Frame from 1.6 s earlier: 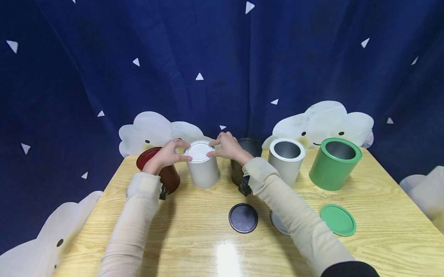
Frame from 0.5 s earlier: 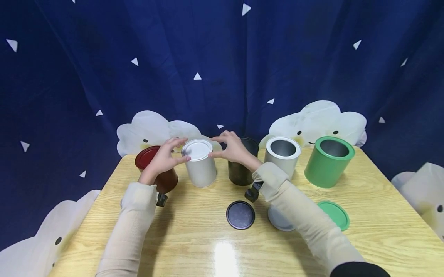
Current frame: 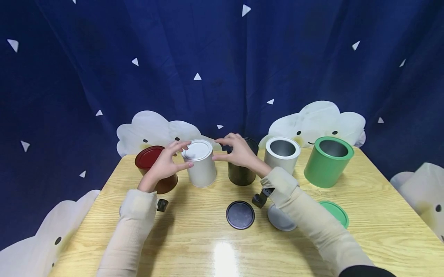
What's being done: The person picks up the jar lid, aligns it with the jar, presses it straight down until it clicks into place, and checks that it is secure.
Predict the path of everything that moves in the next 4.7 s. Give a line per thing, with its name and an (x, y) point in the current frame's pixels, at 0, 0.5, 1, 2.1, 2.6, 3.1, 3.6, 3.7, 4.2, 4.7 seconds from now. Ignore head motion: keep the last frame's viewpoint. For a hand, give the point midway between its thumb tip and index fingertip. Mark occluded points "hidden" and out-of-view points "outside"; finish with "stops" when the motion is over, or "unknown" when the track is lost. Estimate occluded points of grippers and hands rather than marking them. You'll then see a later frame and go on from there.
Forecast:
left hand: (194, 154) (199, 160) (205, 169) (221, 189) (224, 198) (227, 203) (229, 207) (230, 208) (232, 211) (233, 211)
right hand: (217, 150) (224, 153) (236, 161) (255, 180) (254, 193) (254, 207) (250, 212) (250, 212) stops

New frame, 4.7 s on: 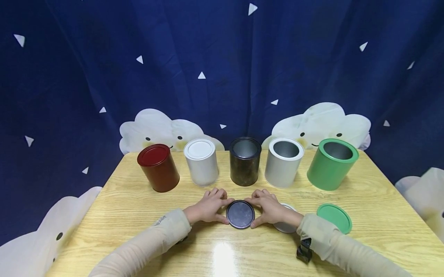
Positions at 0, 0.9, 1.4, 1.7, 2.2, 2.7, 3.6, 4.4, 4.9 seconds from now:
black round lid: (240, 214) (242, 211) (244, 209) (244, 207) (244, 203) (245, 199) (247, 189) (248, 174) (248, 164)
left hand: (234, 211) (235, 207) (237, 206) (237, 204) (236, 201) (236, 196) (239, 187) (239, 172) (239, 163)
right hand: (249, 213) (251, 209) (252, 208) (253, 206) (253, 203) (255, 199) (258, 189) (259, 174) (259, 164)

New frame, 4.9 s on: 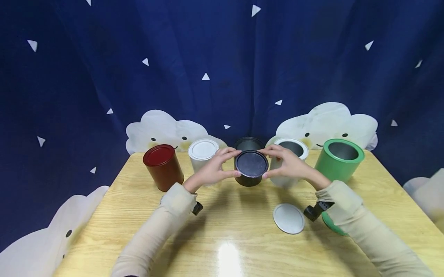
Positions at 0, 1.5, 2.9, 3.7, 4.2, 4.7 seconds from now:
black round lid: (251, 164) (249, 141) (248, 147) stops
left hand: (243, 163) (242, 140) (242, 146) stops
right hand: (262, 164) (259, 140) (259, 146) stops

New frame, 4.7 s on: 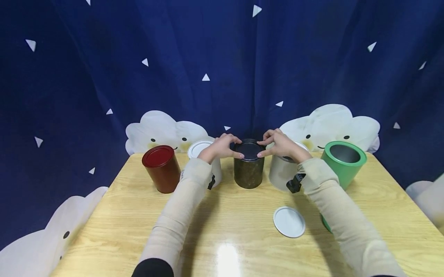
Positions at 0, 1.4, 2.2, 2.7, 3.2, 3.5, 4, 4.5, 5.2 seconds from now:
left hand: (244, 150) (250, 159) (272, 197) (276, 208) (278, 214) (278, 215) (282, 218) (282, 217) (283, 212)
right hand: (260, 149) (285, 158) (304, 192) (298, 213) (294, 220) (295, 221) (294, 221) (294, 221) (297, 217)

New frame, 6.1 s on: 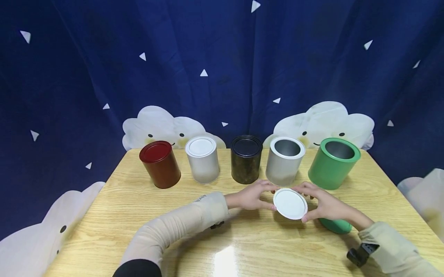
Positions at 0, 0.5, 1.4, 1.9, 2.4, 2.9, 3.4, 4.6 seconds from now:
white round lid: (290, 204) (291, 196) (291, 177) (292, 168) (292, 155) (292, 147) (291, 141) (287, 147)
left hand: (280, 199) (280, 193) (282, 176) (284, 166) (283, 154) (285, 146) (285, 140) (282, 145)
right hand: (296, 204) (298, 198) (298, 178) (300, 169) (300, 157) (300, 147) (298, 141) (294, 145)

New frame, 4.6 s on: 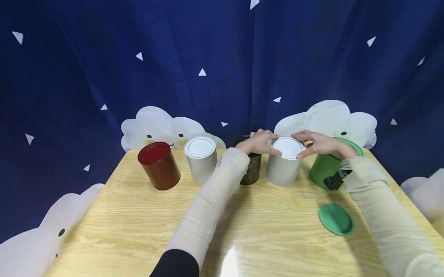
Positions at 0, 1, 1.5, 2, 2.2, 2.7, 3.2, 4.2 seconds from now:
left hand: (282, 145) (283, 146) (283, 146) (282, 147) (282, 147) (283, 144) (284, 143) (299, 172)
right hand: (295, 145) (297, 147) (297, 147) (299, 146) (299, 146) (302, 145) (312, 154) (340, 183)

